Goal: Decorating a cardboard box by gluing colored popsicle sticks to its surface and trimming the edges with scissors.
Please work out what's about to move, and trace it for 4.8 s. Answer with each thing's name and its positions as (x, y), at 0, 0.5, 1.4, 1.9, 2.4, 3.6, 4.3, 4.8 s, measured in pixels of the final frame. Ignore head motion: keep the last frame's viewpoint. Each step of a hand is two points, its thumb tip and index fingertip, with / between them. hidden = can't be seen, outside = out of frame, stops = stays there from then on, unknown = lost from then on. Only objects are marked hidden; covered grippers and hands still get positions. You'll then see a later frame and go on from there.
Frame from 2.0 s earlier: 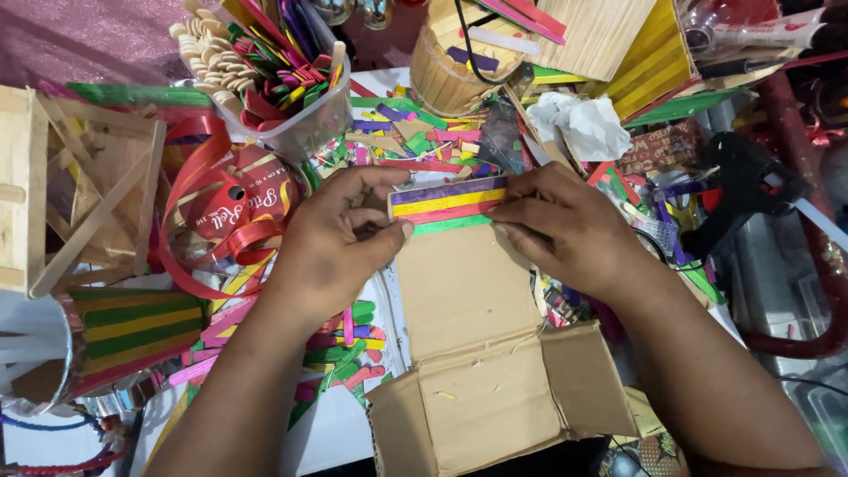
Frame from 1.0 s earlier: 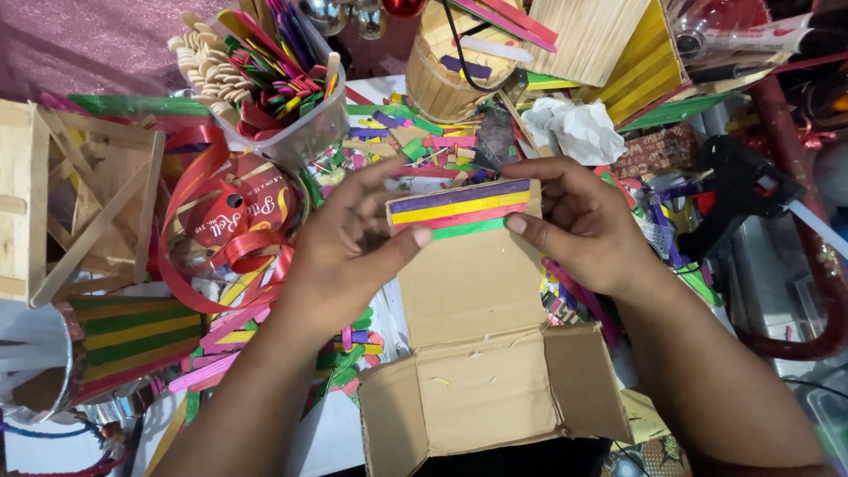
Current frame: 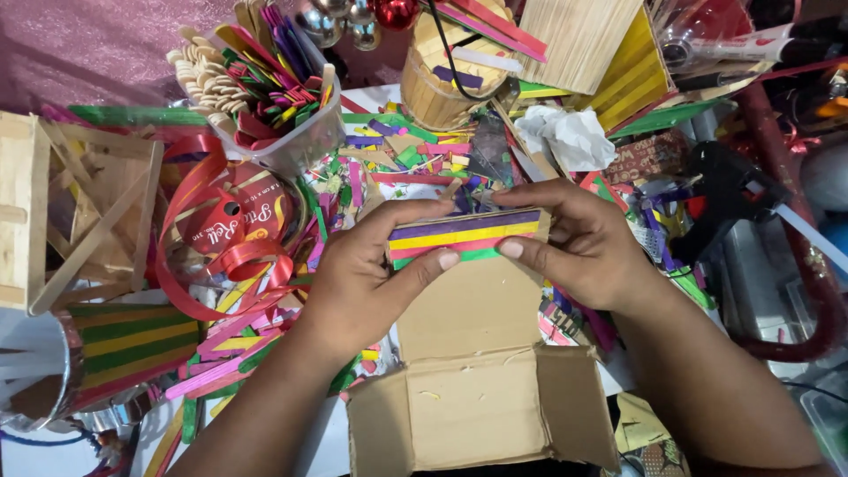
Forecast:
cardboard box with colored stick stripes: (472, 344) (477, 358) (460, 343) (462, 347) (452, 338) (459, 336) (458, 344) (451, 354)
left hand: (449, 255)/(446, 210) (454, 256)/(455, 215) (425, 246)/(431, 193) (432, 245)/(431, 200) (437, 234)/(444, 193) (431, 212)/(430, 245) (435, 216)/(429, 242) (409, 207)/(410, 225)
right hand: (509, 247)/(503, 200) (518, 243)/(502, 210) (528, 246)/(512, 202) (520, 249)/(508, 208) (514, 247)/(509, 183) (516, 238)/(518, 240) (515, 234)/(518, 248) (527, 188)/(503, 176)

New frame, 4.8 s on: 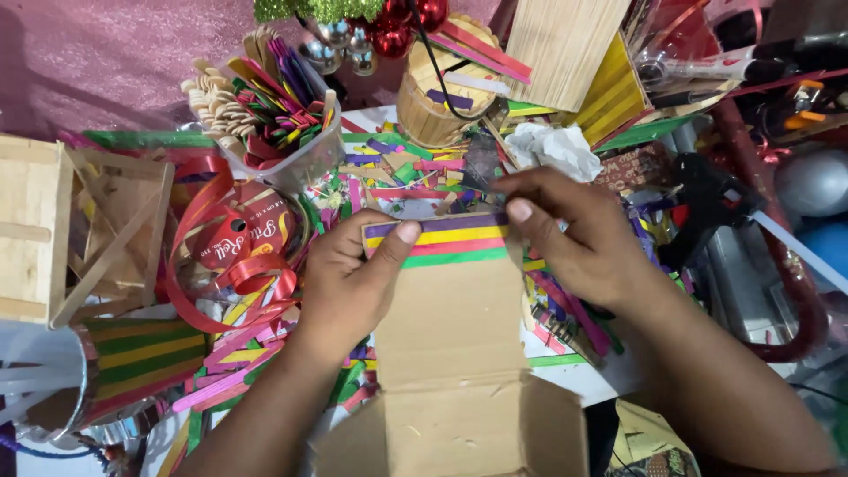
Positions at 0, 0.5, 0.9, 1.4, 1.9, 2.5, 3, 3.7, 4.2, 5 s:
cardboard box with colored stick stripes: (450, 360) (450, 349) (447, 344) (450, 340) stops
red popsicle stick: (484, 48) (483, 49) (488, 30) (639, 21) (451, 251) (464, 262) (474, 228) (424, 173) (439, 183) (448, 189)
black hot glue gun: (713, 199) (713, 199) (713, 199) (713, 199) (713, 199) (710, 202) (745, 217) (578, 176) (534, 214) (534, 205)
left hand: (407, 220)/(408, 236) (375, 212)/(388, 249) (364, 206)/(414, 214) (382, 222)/(400, 190) (365, 244)/(394, 259) (398, 247)/(403, 240) (409, 255)/(391, 252) (432, 268)/(440, 243) (435, 268)/(449, 254) (435, 273)/(452, 255)
right hand: (517, 199)/(494, 188) (535, 65)/(528, 55) (529, 60)/(527, 74) (676, 56)/(670, 82) (589, 284)/(582, 281) (675, 238)/(697, 257) (709, 258)/(718, 254) (557, 219)/(540, 200) (527, 245)/(516, 241) (530, 232)/(521, 237)

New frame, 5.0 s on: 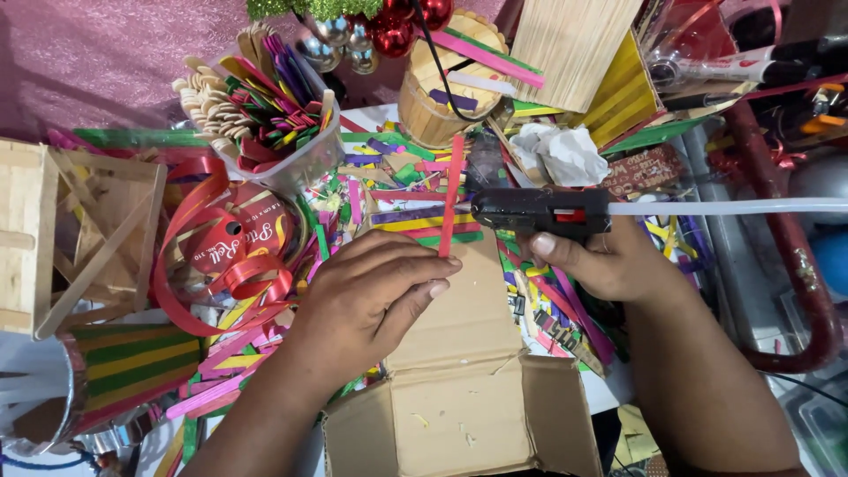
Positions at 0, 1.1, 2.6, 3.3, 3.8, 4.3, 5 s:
red popsicle stick: (452, 197) (459, 204) (767, 157) (573, 73) (451, 220) (460, 240) (464, 242)
black hot glue gun: (541, 212) (548, 196) hidden (559, 253) (555, 233) (532, 244) (541, 232)
left hand: (437, 283)/(456, 265) (442, 287)/(459, 275) (683, 247)/(668, 239) (502, 191)/(542, 175) (437, 306)/(454, 291) (445, 320)/(462, 309) (445, 322)/(462, 314)
right hand: (536, 239)/(527, 244) (539, 222)/(540, 249) (529, 297)/(520, 245) (557, 285)/(535, 257) (561, 265)/(542, 248) (541, 271)/(524, 251) (547, 264)/(585, 273)

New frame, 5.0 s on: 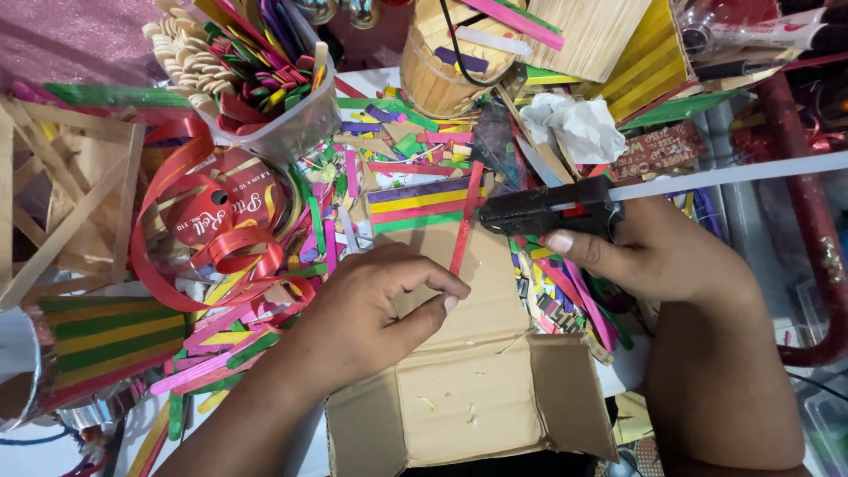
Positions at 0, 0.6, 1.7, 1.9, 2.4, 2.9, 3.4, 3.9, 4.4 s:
red popsicle stick: (466, 219) (470, 220) (473, 225) (471, 224) (467, 219) (470, 223) (472, 225) (471, 222) (412, 194)
black hot glue gun: (550, 211) (559, 194) (569, 169) (586, 161) (553, 196) (557, 186) (565, 173) (575, 160) (586, 182)
left hand: (442, 304)/(462, 296) (442, 307)/(462, 299) (442, 312)/(464, 303) (441, 308)/(464, 302) (442, 307)/(464, 296) (442, 309)/(464, 301) (443, 310)/(466, 302) (442, 308)/(464, 300) (491, 335)/(504, 219)
right hand: (554, 245)/(593, 256) (562, 228)/(558, 245) (565, 197)/(601, 243) (581, 188)/(598, 235) (553, 236)/(625, 243) (558, 222)/(621, 246) (564, 209)/(628, 242) (569, 185)/(605, 241) (528, 219)/(520, 194)

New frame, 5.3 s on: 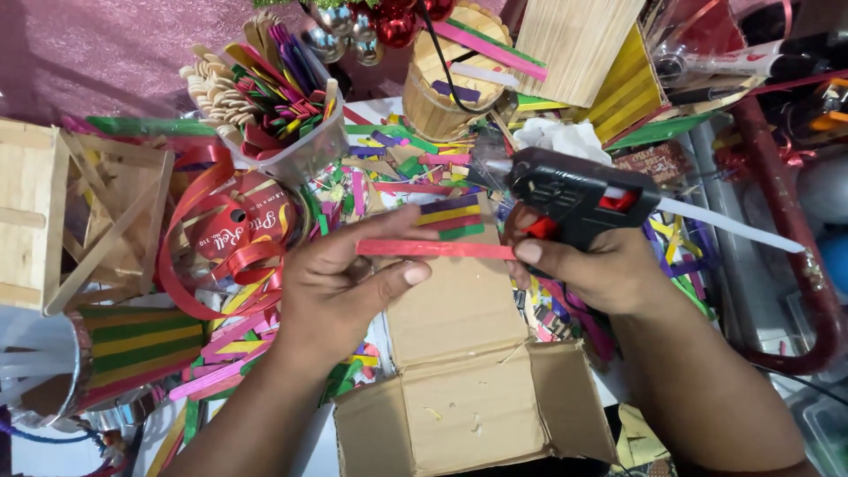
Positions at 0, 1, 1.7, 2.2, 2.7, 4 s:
red popsicle stick: (437, 249) (416, 246) (410, 248) (398, 253) (398, 249) (397, 241)
black hot glue gun: (578, 195) (543, 239) (540, 235) (545, 230) (549, 225) (555, 215)
left hand: (424, 272)/(411, 211) (416, 262)/(404, 235) (417, 265)/(402, 238) (410, 265)/(395, 239) (403, 266)/(387, 237) (393, 263)/(374, 240)
right hand: (522, 249)/(521, 234) (532, 271)/(524, 270) (529, 270)/(530, 275) (536, 263)/(522, 252) (540, 259)/(531, 247) (543, 244)/(534, 241)

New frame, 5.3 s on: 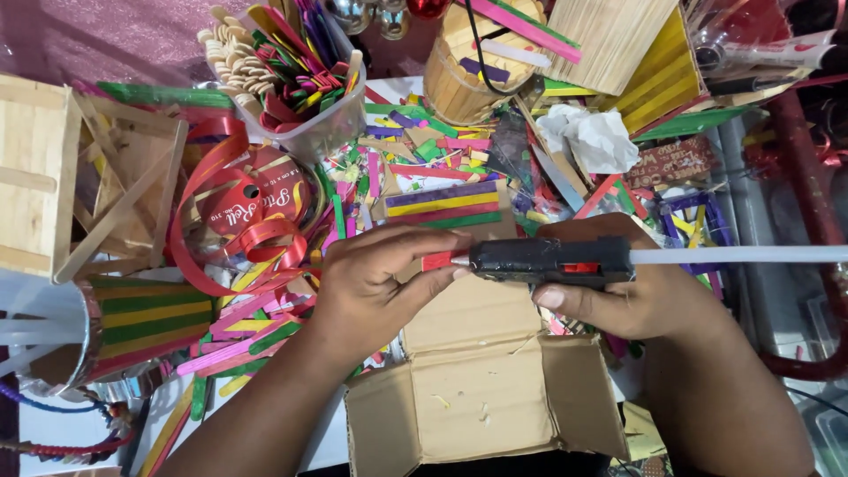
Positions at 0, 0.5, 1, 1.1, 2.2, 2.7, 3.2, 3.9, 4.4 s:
red popsicle stick: (440, 260) (439, 263) (437, 262) (437, 262) (432, 259) (439, 262) (453, 271) (484, 302) (459, 237)
black hot glue gun: (551, 261) (555, 257) (558, 256) (558, 256) (814, 182) (755, 193) stops
left hand: (459, 266)/(459, 240) (463, 267)/(459, 242) (460, 269)/(452, 244) (460, 268)/(452, 242) (429, 273)/(417, 243) (440, 276)/(427, 251) (449, 296)/(438, 266) (465, 321)/(469, 258) (364, 215)/(387, 179)
right hand: (540, 296)/(551, 290) (543, 290)/(544, 287) (548, 289)/(534, 275) (544, 288)/(539, 282) (802, 206)/(793, 213) (737, 208)/(743, 238) (716, 290)/(725, 281) (559, 285)/(548, 289) (531, 245)/(510, 234)

